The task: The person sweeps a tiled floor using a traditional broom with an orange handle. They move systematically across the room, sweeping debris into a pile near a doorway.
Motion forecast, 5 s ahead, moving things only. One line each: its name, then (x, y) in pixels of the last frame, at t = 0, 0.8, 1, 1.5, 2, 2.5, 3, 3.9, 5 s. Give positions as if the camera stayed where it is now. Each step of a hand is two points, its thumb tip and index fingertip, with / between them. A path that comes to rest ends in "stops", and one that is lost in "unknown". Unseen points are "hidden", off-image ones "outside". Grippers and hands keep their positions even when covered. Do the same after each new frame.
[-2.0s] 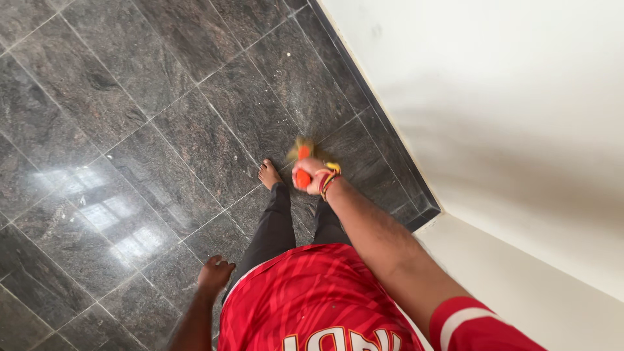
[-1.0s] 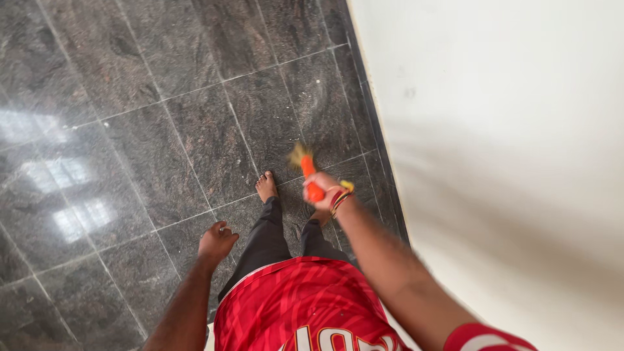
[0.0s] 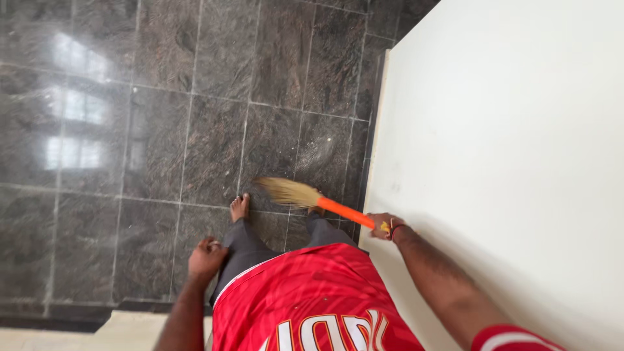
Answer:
grass broom with orange handle: (323, 203) (353, 190) (375, 203) (381, 189) (390, 250) (389, 186) (314, 209) (346, 198) (196, 187)
left hand: (221, 246)/(211, 238) (252, 273)/(240, 268) (250, 287)/(239, 283) (246, 301)/(240, 297) (235, 288)/(224, 282) (249, 248)/(242, 237) (242, 273)/(232, 268) (242, 269)/(232, 261) (229, 214)/(227, 217)
right hand: (370, 234)/(369, 216) (402, 238)/(399, 226) (410, 231)/(409, 222) (401, 234)/(401, 241) (391, 243)/(383, 246) (395, 241)/(395, 229) (380, 238)/(365, 216) (404, 221)/(387, 203) (381, 197)/(381, 193)

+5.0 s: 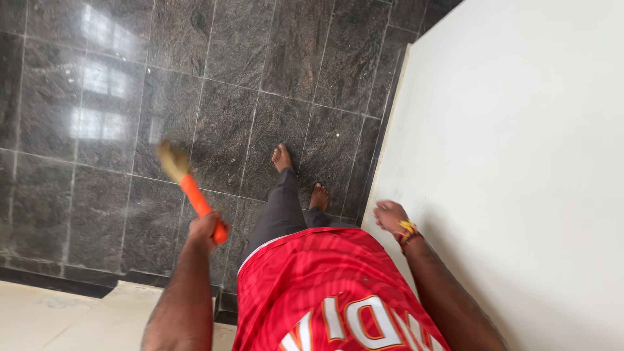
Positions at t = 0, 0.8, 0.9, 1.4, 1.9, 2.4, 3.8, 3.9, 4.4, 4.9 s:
grass broom with orange handle: (188, 183) (218, 118) (184, 126) (150, 205) (240, 117) (145, 208) (108, 116) (123, 105) outside outside
left hand: (219, 212)/(216, 214) (204, 195)/(197, 186) (196, 206)/(188, 206) (205, 194)/(202, 201) (250, 183)/(246, 174) (205, 223)/(196, 228) (160, 137)/(153, 142) (168, 124)/(163, 133) (252, 51)/(248, 49) (158, 8)/(145, 2)
right hand: (373, 209)/(374, 204) (355, 151)/(357, 146) (363, 152)/(365, 149) (390, 160)/(393, 154) (300, 137)/(302, 133) (282, 137)/(282, 132) (286, 72)/(288, 73) (305, 69)/(306, 70) (314, 48)/(315, 51) outside

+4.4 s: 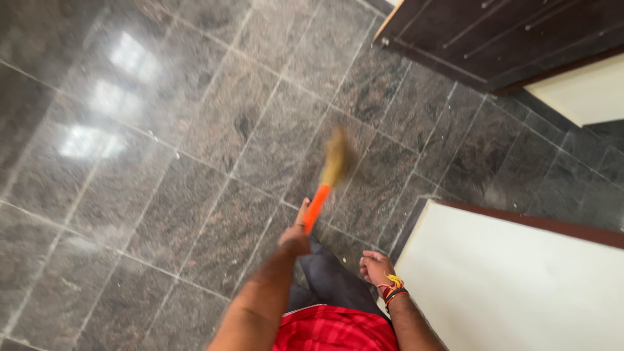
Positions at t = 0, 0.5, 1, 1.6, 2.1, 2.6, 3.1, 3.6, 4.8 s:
grass broom with orange handle: (325, 189) (252, 117) (134, 130) (234, 83) (99, 55) (284, 92) (244, 39) (302, 50) (346, 103)
left hand: (304, 239)/(299, 227) (232, 201)/(219, 184) (175, 165)/(158, 167) (178, 140)/(189, 127) (143, 98)/(125, 98) (260, 127)/(260, 126) (222, 109)/(216, 104) (293, 98)/(282, 86) (326, 136)/(316, 123)
right hand: (365, 260)/(364, 254) (347, 210)/(345, 204) (340, 192)/(340, 189) (305, 165)/(309, 162) (304, 175)/(308, 172) (307, 172)/(311, 170) (354, 175)/(355, 171) (396, 212)/(393, 211) (391, 216)/(388, 215)

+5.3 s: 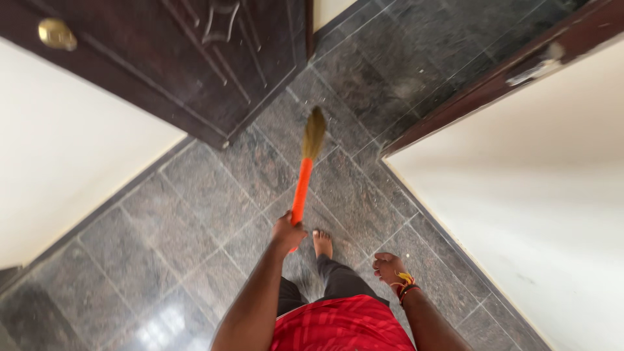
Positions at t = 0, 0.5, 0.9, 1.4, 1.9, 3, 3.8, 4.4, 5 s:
grass broom with orange handle: (306, 166) (244, 168) (273, 95) (269, 108) (316, 79) (318, 44) (283, 151) (322, 96) (327, 102)
left hand: (302, 229)/(295, 218) (267, 198)/(251, 196) (250, 146)/(248, 137) (262, 149)/(256, 143) (273, 119)/(276, 109) (254, 55)/(258, 49) (247, 120)/(257, 124) (258, 77)/(269, 76) (283, 91)/(288, 90)
right hand: (375, 260)/(372, 255) (377, 237)/(375, 232) (339, 227)/(343, 224) (308, 233)/(315, 230) (301, 253)/(309, 251) (245, 239)/(252, 239) (222, 234)/(226, 234) (222, 232)/(228, 232) (224, 236)/(230, 237)

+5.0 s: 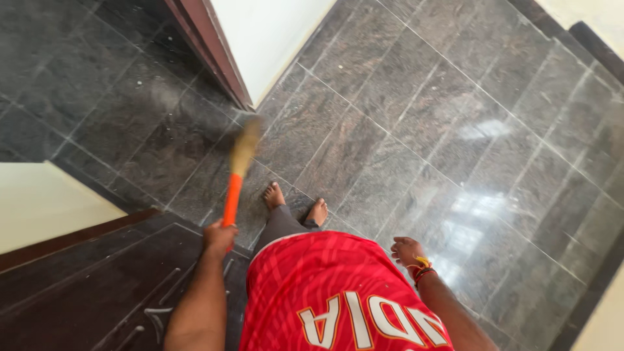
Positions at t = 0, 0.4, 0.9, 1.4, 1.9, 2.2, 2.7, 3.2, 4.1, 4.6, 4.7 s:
grass broom with orange handle: (236, 180) (204, 164) (195, 160) (172, 135) (355, 93) (396, 54) (381, 85) (340, 98) (339, 85) (330, 87) (319, 97)
left hand: (237, 229)/(233, 225) (217, 228)/(206, 221) (214, 203)/(214, 202) (224, 181)/(224, 181) (364, 131)/(365, 134) (385, 121)/(383, 114) (292, 163)/(291, 162) (276, 190)/(275, 190) (283, 238)/(276, 242) (274, 225)/(266, 225) (265, 216)/(254, 215)
right hand: (394, 245)/(391, 239) (371, 241)/(371, 239) (369, 221)/(369, 215) (359, 171)/(356, 166) (355, 110)/(350, 137) (396, 98)/(392, 102) (394, 125)/(391, 115) (398, 136)/(383, 118) (401, 116)/(389, 102) (372, 113)/(368, 106) (367, 121)/(360, 114)

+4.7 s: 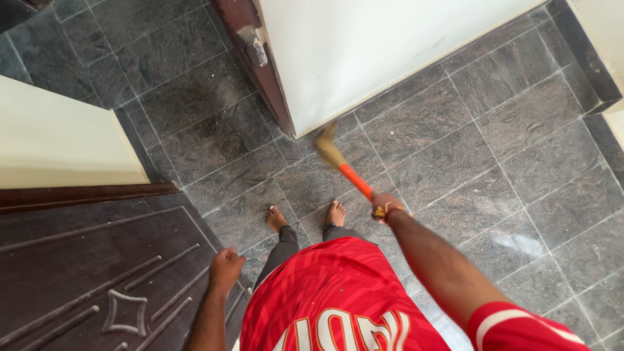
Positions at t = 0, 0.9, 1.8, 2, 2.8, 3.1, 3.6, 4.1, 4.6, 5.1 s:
grass broom with orange handle: (345, 169) (338, 202) (353, 176) (334, 174) (332, 185) (296, 183) (318, 184) (327, 159) (268, 182) (341, 165)
left hand: (243, 257)/(236, 250) (243, 270)/(235, 266) (239, 283)/(236, 283) (237, 273)/(230, 271) (235, 292)/(235, 292) (227, 285)/(223, 285) (231, 285)/(228, 285) (230, 299)/(222, 297) (228, 300)/(224, 299) (225, 289)/(219, 286)
right hand: (378, 212)/(376, 200) (369, 241)/(365, 223) (405, 222)/(394, 200) (376, 215)/(368, 200) (377, 235)/(372, 220) (340, 217)/(335, 207) (381, 243)/(370, 215) (351, 195)/(342, 182) (326, 230)/(316, 207) (360, 210)/(365, 201)

